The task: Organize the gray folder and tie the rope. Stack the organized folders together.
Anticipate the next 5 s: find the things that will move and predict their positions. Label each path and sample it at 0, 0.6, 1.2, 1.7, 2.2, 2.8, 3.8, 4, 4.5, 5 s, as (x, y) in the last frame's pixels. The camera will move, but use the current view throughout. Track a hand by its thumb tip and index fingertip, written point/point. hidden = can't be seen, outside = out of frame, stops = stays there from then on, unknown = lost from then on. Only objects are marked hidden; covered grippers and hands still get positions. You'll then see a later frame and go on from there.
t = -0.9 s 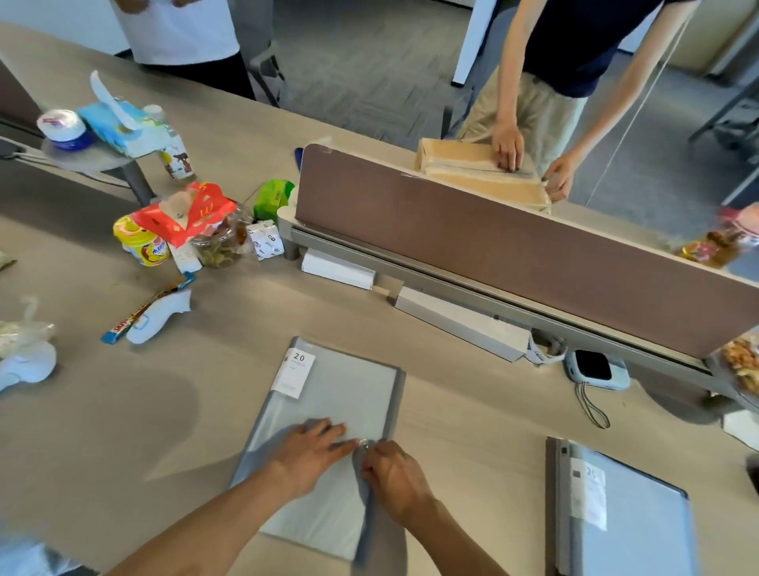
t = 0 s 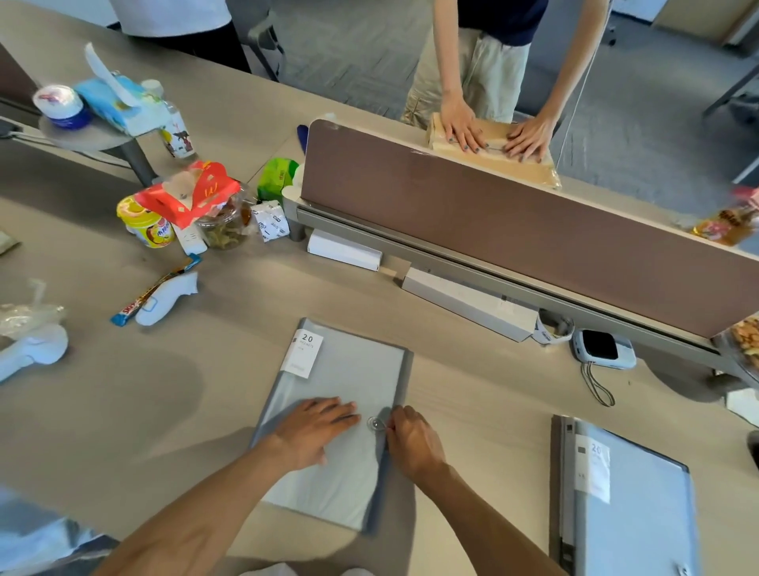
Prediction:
gray folder with white label: (334, 422) (333, 420) (333, 426) (331, 428) (331, 426) (325, 426) (615, 527) (646, 562) (653, 572) (677, 522)
stack of gray-blue folders: (629, 508) (629, 508) (629, 508) (629, 508) (629, 508) (629, 508) (629, 508) (629, 508) outside (680, 535)
left hand: (325, 450)/(358, 409) (327, 448)/(353, 397) (323, 455)/(328, 381) (323, 454)/(328, 381) (321, 456)/(327, 383) (294, 414)/(286, 376) (595, 477)/(562, 449) (618, 519)/(572, 463) (649, 556)/(595, 526) (675, 532)/(640, 466)
right hand: (394, 425)/(395, 417) (395, 467)/(383, 457) (397, 440)/(389, 417) (395, 478)/(382, 447) (379, 435)/(382, 437) (400, 430)/(397, 420) (709, 530)/(698, 535) (721, 560)/(716, 575) (698, 570)/outside (729, 520)/(725, 505)

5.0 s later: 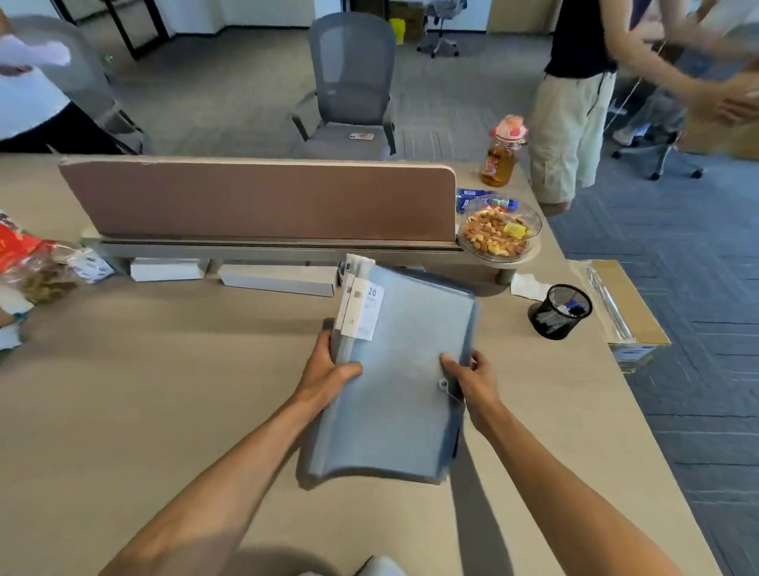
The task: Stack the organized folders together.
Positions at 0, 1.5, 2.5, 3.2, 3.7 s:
gray folder with white label: (395, 371) (340, 321) (489, 370) (493, 360) (493, 357)
stack of gray-blue folders: (391, 378) (309, 296) (498, 357) (504, 344) (503, 343)
left hand: (361, 370)/(349, 336) (296, 333)/(271, 300) (468, 351)/(431, 331) (469, 341)/(437, 330) (469, 336)/(431, 313)
right hand: (441, 357)/(455, 352) (353, 342)/(388, 331) (507, 378)/(543, 364) (521, 344)/(536, 356) (527, 343)/(539, 360)

